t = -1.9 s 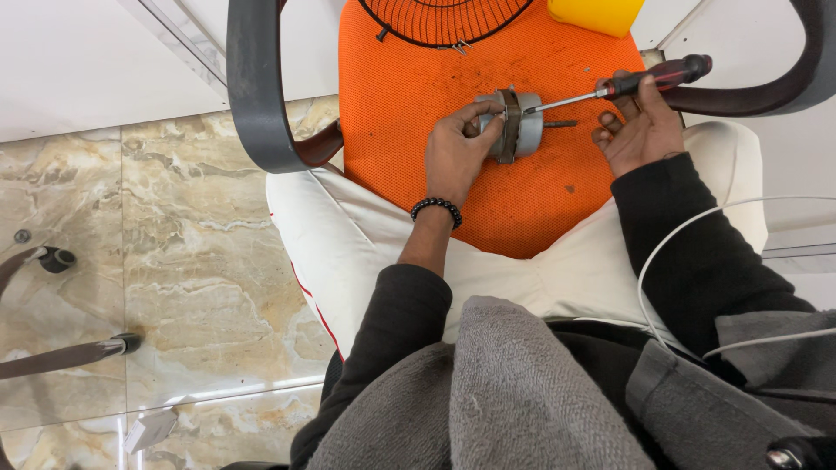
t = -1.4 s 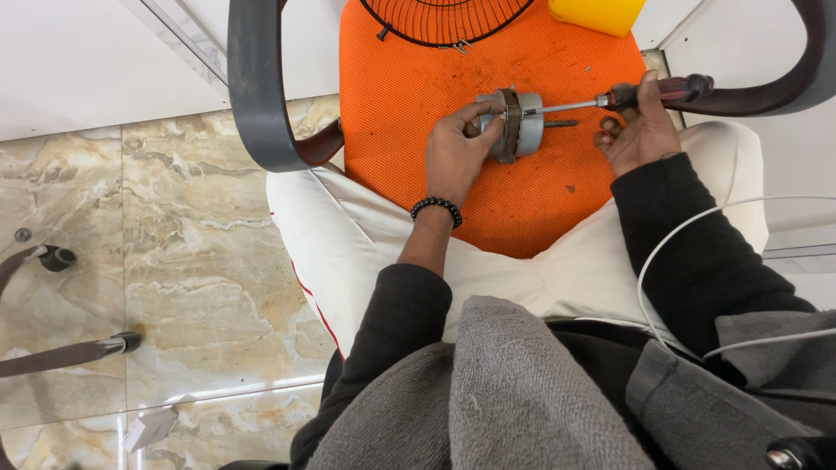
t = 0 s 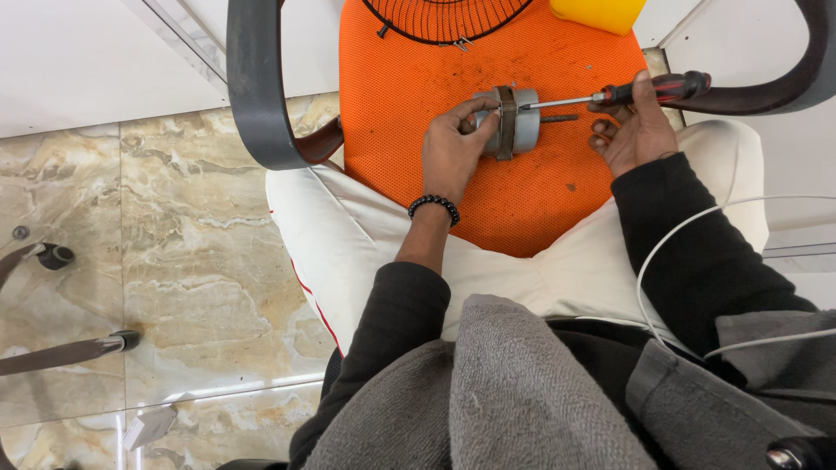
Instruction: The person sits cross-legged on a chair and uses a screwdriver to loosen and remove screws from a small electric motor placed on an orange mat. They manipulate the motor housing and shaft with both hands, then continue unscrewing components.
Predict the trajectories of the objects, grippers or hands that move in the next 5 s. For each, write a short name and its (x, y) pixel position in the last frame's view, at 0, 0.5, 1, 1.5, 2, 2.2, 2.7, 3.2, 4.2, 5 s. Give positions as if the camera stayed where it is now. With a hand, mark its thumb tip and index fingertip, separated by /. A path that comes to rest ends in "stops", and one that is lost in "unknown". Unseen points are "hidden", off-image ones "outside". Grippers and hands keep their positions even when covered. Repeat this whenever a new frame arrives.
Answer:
right hand: (647, 72)/(616, 92) (640, 79)/(618, 92) (646, 78)/(610, 90) (641, 76)/(619, 89) (625, 82)/(609, 106) (637, 81)/(604, 88) (631, 79)/(608, 100) (644, 73)/(601, 89) (647, 77)/(602, 86) (620, 90)/(618, 98)

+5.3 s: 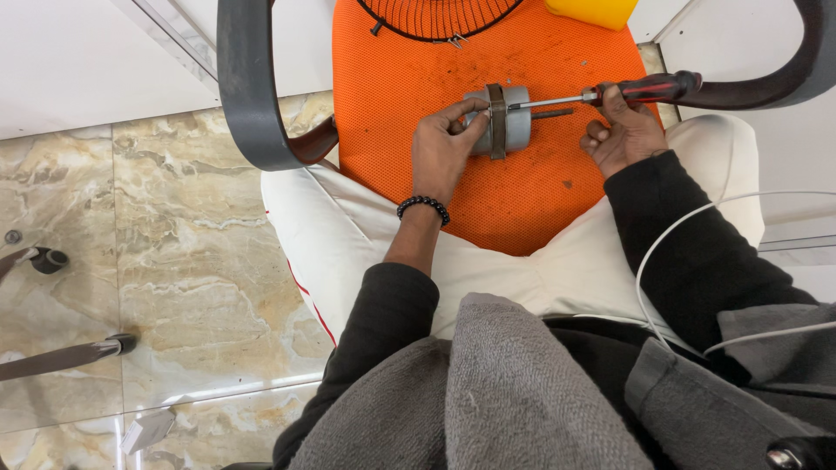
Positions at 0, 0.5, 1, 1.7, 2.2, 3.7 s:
small grey electric motor: (498, 120) (498, 120) (503, 120) (501, 123) (504, 124) (480, 108)
screwdriver with red and black handle: (607, 94) (607, 96) (609, 96) (606, 100) (607, 107) (632, 89)
left hand: (486, 120)/(484, 108) (486, 119)/(484, 106) (493, 119)/(491, 108) (488, 122)/(486, 110) (492, 122)/(490, 111) (498, 113)/(443, 104)
right hand: (611, 89)/(608, 98) (610, 85)/(607, 97) (626, 77)/(609, 98) (615, 90)/(618, 102) (613, 92)/(616, 108) (641, 84)/(631, 91)

